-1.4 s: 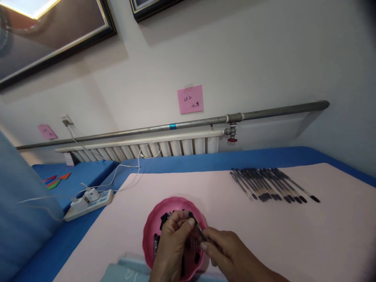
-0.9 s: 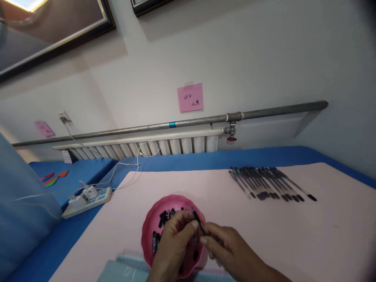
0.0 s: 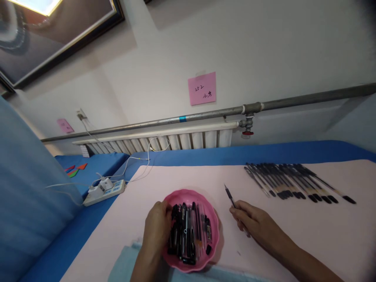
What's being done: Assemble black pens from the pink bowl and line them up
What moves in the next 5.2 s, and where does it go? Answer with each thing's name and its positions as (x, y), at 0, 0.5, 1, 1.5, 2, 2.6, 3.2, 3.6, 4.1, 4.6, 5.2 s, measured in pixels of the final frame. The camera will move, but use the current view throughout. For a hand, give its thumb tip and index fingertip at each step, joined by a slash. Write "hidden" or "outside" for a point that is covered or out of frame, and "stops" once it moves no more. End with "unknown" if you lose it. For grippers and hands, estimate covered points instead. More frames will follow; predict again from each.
black pen with clear barrel: (236, 209) (235, 210) (232, 210) (219, 222) (219, 224) (219, 227) (220, 223) (216, 225) (217, 226) (217, 226) (219, 236)
black rubber pen grip: (229, 193) (227, 194) (223, 198) (208, 217) (208, 219) (207, 222) (207, 214) (206, 213) (206, 214) (205, 214) (206, 219)
silver pen tip cone: hidden hidden hidden (192, 211) (195, 215) (199, 219) (199, 208) (198, 205) (200, 207) (199, 206) (199, 211)
left hand: (168, 211)/(174, 210) (172, 214)/(177, 215) (178, 206)/(180, 208) (193, 212)/(192, 210) (195, 215)/(195, 214) (199, 217)/(199, 213) (200, 207)/(198, 205) (199, 205)/(200, 203) (198, 203)/(202, 201) (196, 203)/(201, 203) (198, 208)/(199, 207)
right hand: (231, 207)/(242, 219) (230, 208)/(241, 219) (227, 212)/(230, 221) (221, 225)/(217, 223) (221, 226)/(217, 224) (222, 230)/(217, 229) (221, 229)/(213, 223) (214, 228)/(219, 247) (214, 229)/(220, 245) (215, 229)/(224, 247) (218, 228)/(216, 250)

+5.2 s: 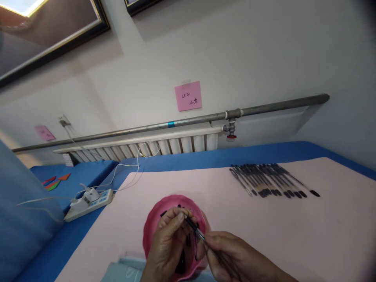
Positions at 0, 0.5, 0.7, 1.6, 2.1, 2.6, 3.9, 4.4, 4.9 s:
black pen with clear barrel: (204, 239) (203, 235) (203, 235) (205, 235) (215, 212) (215, 210) (232, 197) (279, 237) (290, 257)
black rubber pen grip: (192, 224) (192, 221) (191, 221) (195, 225) (207, 199) (207, 197) (240, 186) (296, 224) (311, 244)
silver pen tip cone: (185, 216) (183, 211) (184, 211) (187, 215) (202, 191) (202, 190) (244, 181) (305, 217) (324, 237)
small black pen end plug: (197, 255) (197, 255) (197, 255) (197, 255) (197, 255) hidden hidden (238, 258) (257, 271)
left hand: (185, 213)/(185, 212) (186, 211)/(188, 211) (186, 211)/(188, 212) (190, 213)/(190, 213) (194, 238)/(202, 240) (192, 255)/(203, 262) (225, 263)/(237, 266) (238, 261)/(241, 262) (257, 271)/(248, 261)
right hand: (203, 231)/(201, 253) (200, 234)/(203, 243) (201, 233)/(202, 247) (202, 240)/(210, 249) (212, 212)/(215, 223) (212, 211)/(219, 224) (228, 194)/(230, 201) (272, 230)/(267, 230) (286, 248)/(272, 251)

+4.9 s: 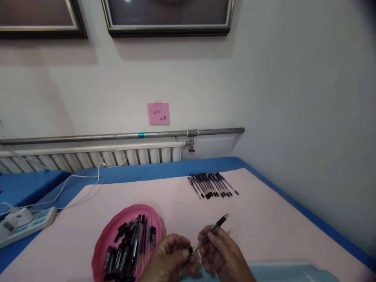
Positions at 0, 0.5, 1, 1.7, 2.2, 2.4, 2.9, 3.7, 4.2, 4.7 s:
black pen with clear barrel: (210, 233) (209, 233) (209, 234) (210, 236) (212, 240) (213, 244) (210, 240) (206, 238) (205, 238) (203, 231)
black rubber pen grip: (221, 222) (222, 221) (221, 223) (226, 230) (227, 237) (227, 244) (223, 235) (219, 230) (218, 229) (212, 218)
silver pen tip cone: (227, 215) (228, 216) (227, 217) (234, 227) (237, 235) (238, 243) (233, 233) (227, 226) (225, 225) (216, 213)
small black pen end plug: (190, 250) (190, 251) (190, 250) (186, 244) (186, 244) (187, 245) (187, 245) (185, 249) (186, 250) (190, 250)
left hand: (190, 250)/(187, 246) (190, 248)/(188, 247) (191, 250)/(192, 246) (185, 242)/(182, 241) (185, 240)/(181, 244) (186, 240)/(182, 245) (188, 244)/(183, 246) (184, 234)/(193, 251) (186, 236)/(193, 258) (196, 252)/(196, 257)
right hand: (208, 228)/(202, 234) (209, 229)/(202, 234) (207, 230)/(201, 234) (205, 234)/(202, 234) (205, 240)/(199, 237) (205, 245)/(199, 240) (202, 237)/(198, 238) (200, 234)/(198, 240) (200, 233)/(198, 241) (200, 226)/(198, 235)

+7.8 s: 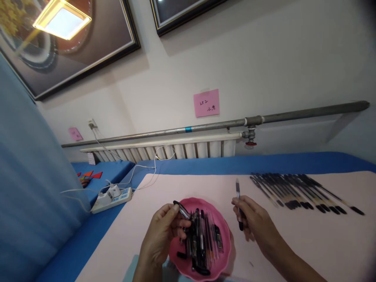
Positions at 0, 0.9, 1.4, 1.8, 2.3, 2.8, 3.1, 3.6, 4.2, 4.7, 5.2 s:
black pen with clear barrel: (239, 205) (203, 234) (208, 222) (260, 201) (261, 193) stops
black rubber pen grip: (238, 187) (195, 224) hidden hidden hidden hidden hidden hidden hidden hidden hidden
clear and black pen cap: (182, 209) (184, 210) (196, 208) (253, 191) (254, 184) hidden hidden hidden hidden hidden hidden
left hand: (181, 203)/(181, 211) (183, 204)/(183, 212) (193, 206)/(195, 210) (200, 213)/(203, 216) (194, 213)/(195, 214) (174, 206)/(174, 207) (175, 218)/(179, 216) (182, 229)/(185, 227) (189, 226)/(191, 226) (195, 225)/(197, 228) (206, 234)/(205, 232)
right hand: (232, 198)/(237, 211) (204, 239)/(219, 254) (209, 225)/(217, 230) (260, 204)/(262, 208) (259, 203)/(262, 200) (251, 205)/(252, 211) (243, 210)/(245, 217) stops

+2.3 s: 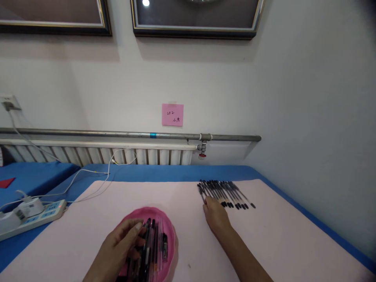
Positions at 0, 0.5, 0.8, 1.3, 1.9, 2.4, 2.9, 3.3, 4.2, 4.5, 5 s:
clear pen barrel: hidden hidden hidden hidden hidden hidden hidden hidden (157, 222) (146, 235) (146, 236)
thin black ink refill: hidden hidden hidden hidden hidden hidden hidden hidden (137, 221) (111, 214) (116, 215)
left hand: (142, 223)/(144, 223) (121, 217)/(122, 219) (120, 231)/(127, 228) (127, 242)/(132, 239) (136, 237)/(139, 238) (144, 235)/(145, 238) (153, 242)/(153, 241) (155, 244)/(154, 247) (143, 211)/(145, 216) (114, 205)/(116, 206) (116, 205)/(119, 207)
right hand: (202, 205)/(204, 202) (195, 207)/(195, 213) (189, 212)/(190, 218) (189, 212)/(191, 219) (189, 213)/(190, 219) (189, 213)/(190, 218) (189, 213)/(190, 219) (190, 213)/(190, 219) (157, 239)/(156, 244) (153, 247)/(153, 258) (153, 248)/(155, 258)

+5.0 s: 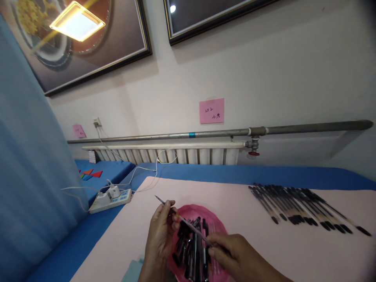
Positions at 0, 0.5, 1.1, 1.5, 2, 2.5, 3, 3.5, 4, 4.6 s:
clear pen barrel: (200, 234) (200, 234) (202, 237) (210, 229) (213, 223) (213, 223) (203, 235) (202, 233) (203, 233) (207, 233)
thin black ink refill: (172, 208) (174, 210) (196, 232) (204, 225) (207, 217) (207, 217) (198, 230) (197, 228) hidden hidden
black rubber pen grip: hidden hidden hidden hidden hidden hidden (175, 209) (180, 210) (188, 213) (197, 217)
left hand: (172, 200)/(173, 202) (175, 201)/(177, 203) (181, 204)/(185, 213) (183, 236)/(183, 240) (192, 257)/(191, 257) (189, 259)/(190, 260) (177, 208)/(175, 204) (182, 209)/(179, 206) (190, 211)/(188, 212) (194, 208)/(196, 218)
right hand: (210, 249)/(214, 260) (210, 249)/(214, 261) (207, 247)/(207, 259) (211, 234)/(204, 238) (213, 228)/(203, 226) (213, 228)/(203, 226) (205, 243)/(203, 256) (205, 241)/(206, 255) (203, 241)/(213, 260) (206, 236)/(214, 254)

